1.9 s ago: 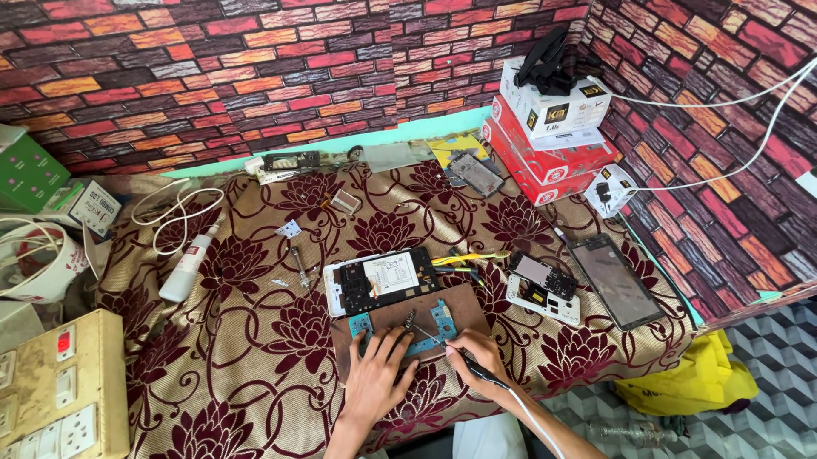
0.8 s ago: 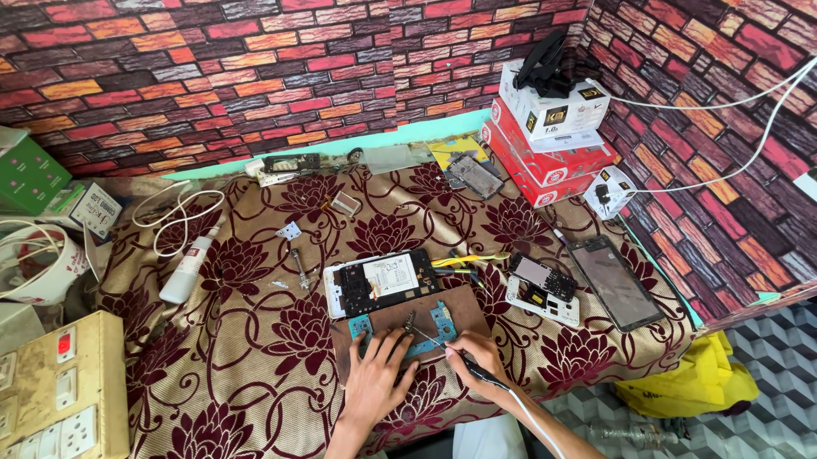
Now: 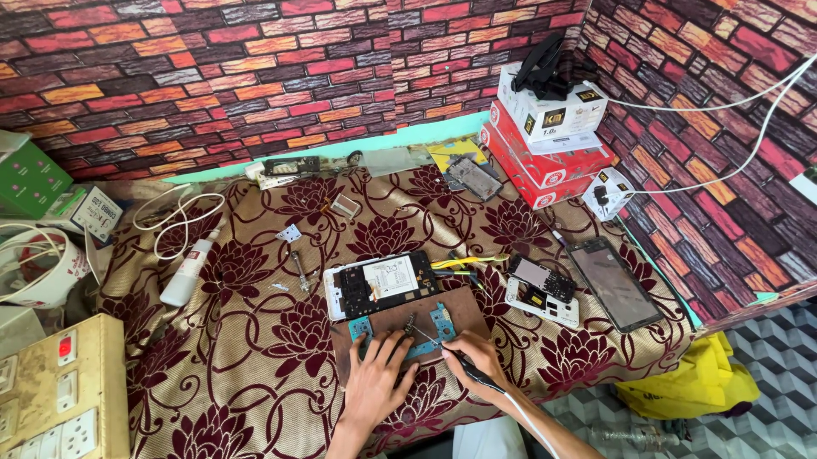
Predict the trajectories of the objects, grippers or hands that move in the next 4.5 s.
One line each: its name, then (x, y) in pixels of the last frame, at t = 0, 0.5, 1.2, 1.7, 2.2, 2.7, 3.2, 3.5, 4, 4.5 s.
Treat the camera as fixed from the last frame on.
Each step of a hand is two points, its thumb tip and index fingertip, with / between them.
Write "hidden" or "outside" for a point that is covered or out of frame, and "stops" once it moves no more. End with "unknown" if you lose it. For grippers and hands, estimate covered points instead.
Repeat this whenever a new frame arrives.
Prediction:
left hand: (415, 365)/(405, 339) (414, 364)/(406, 333) (413, 365)/(411, 340) (413, 366)/(410, 341) (413, 366)/(410, 338) (413, 365)/(410, 338) (413, 366)/(411, 338) (414, 365)/(411, 335) (409, 358)/(402, 341) (387, 353)/(385, 364)

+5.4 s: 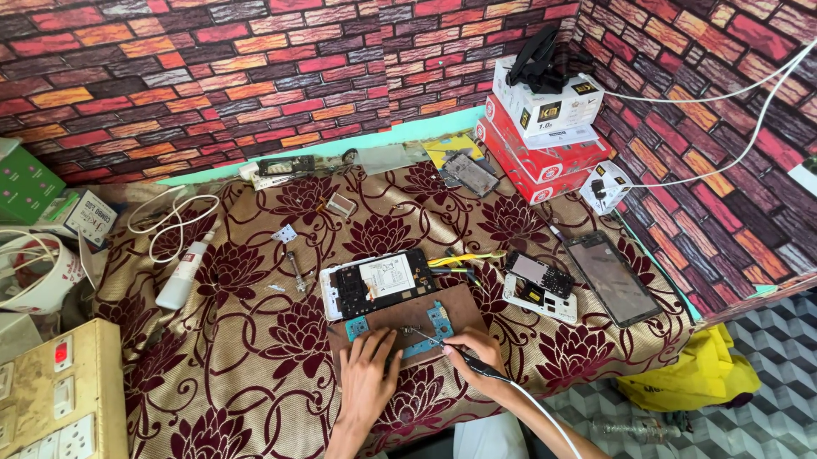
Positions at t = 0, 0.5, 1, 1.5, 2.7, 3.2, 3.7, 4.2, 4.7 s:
black soldering iron with white cord: (474, 362) (477, 363) (470, 368) (459, 382) (462, 375) (462, 375) (461, 376) (461, 378) (465, 372)
left hand: (396, 355)/(388, 333) (401, 339)/(397, 324) (401, 334)/(402, 327) (401, 334)/(399, 326) (398, 335)/(401, 324) (401, 334)/(401, 325) (401, 335)/(403, 328) (403, 336)/(404, 316) (394, 337)/(402, 314)
right hand: (447, 349)/(446, 343) (448, 345)/(448, 344) (446, 350)/(444, 347) (438, 360)/(439, 360) (439, 356)/(440, 355) (441, 353)/(441, 353) (439, 353)/(441, 355) (439, 355)/(440, 357) (443, 352)/(443, 349)

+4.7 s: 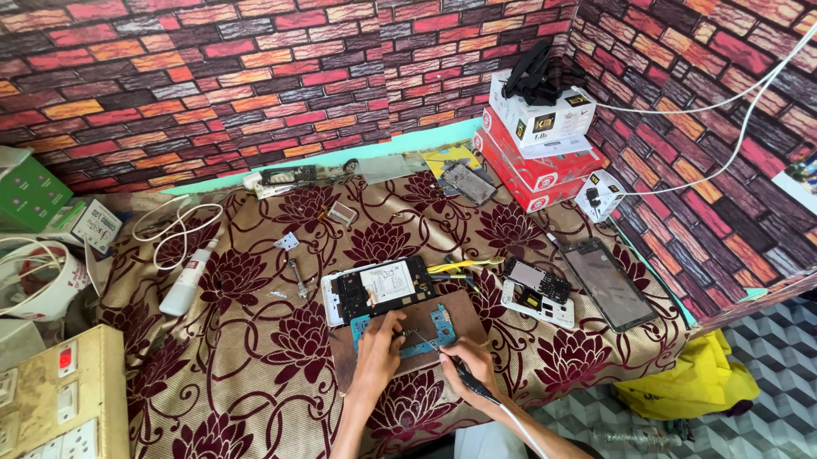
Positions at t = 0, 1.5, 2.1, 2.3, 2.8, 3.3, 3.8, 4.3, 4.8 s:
black soldering iron with white cord: (466, 376) (499, 365) (504, 358) (502, 353) (500, 348) (505, 356) stops
left hand: (395, 341)/(403, 318) (402, 364)/(353, 308) (400, 365)/(360, 311) (399, 366)/(362, 312) (399, 366)/(365, 312) stops
right hand: (443, 356)/(444, 353) (467, 347)/(473, 354) (469, 344)/(476, 355) stops

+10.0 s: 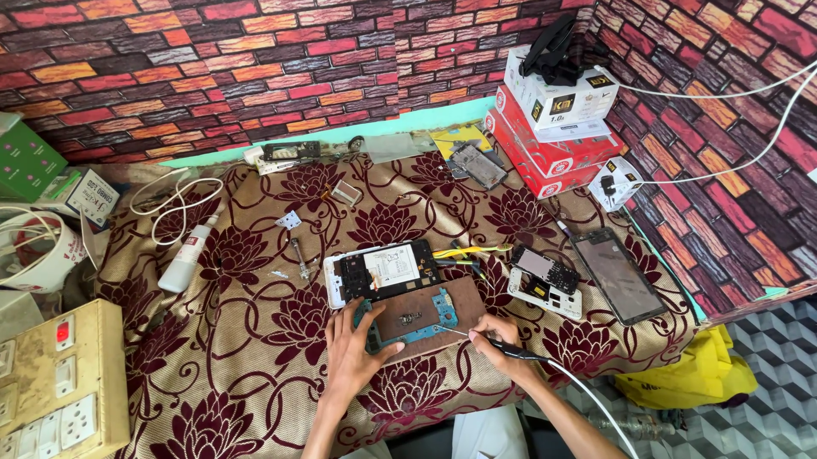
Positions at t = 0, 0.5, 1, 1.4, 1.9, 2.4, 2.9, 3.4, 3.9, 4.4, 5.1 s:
blue phone circuit board: (414, 335) (413, 336) (414, 336) (415, 336) (416, 336) (416, 336) (415, 337) (417, 336) (419, 323) (418, 311) (405, 307)
left hand: (403, 351)/(380, 307) (404, 351)/(380, 306) (405, 352)/(372, 300) (396, 357)/(371, 300) (396, 358)/(375, 299) (397, 360)/(369, 299) (397, 360)/(370, 300) (387, 369)/(370, 301) (391, 370)/(367, 302) (415, 364)/(369, 317) (404, 371)/(399, 335)

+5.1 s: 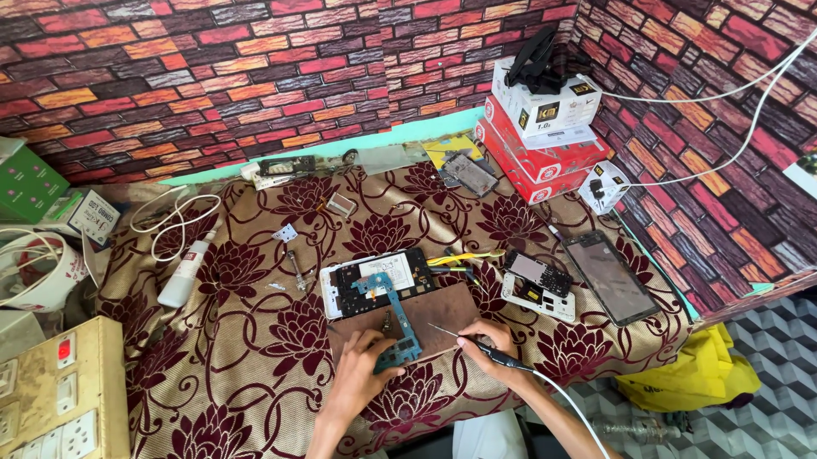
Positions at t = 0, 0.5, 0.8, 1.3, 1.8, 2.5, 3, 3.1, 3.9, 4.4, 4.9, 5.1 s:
black soldering iron with white cord: (495, 356) (485, 362) (487, 361) (475, 367) (460, 368) (469, 359) (468, 370) (470, 371) (485, 369) stops
left hand: (400, 376)/(394, 342) (405, 360)/(401, 340) stops
right hand: (460, 341)/(461, 339) (455, 353)/(458, 351) (456, 350)/(456, 352) (445, 353)/(452, 359) (435, 357)/(439, 363) (436, 345)/(446, 358) (437, 354)/(446, 363) (441, 357)/(449, 362) (453, 356)/(457, 351) (455, 353)/(456, 350) (459, 352)/(465, 357) (460, 352)/(465, 357)

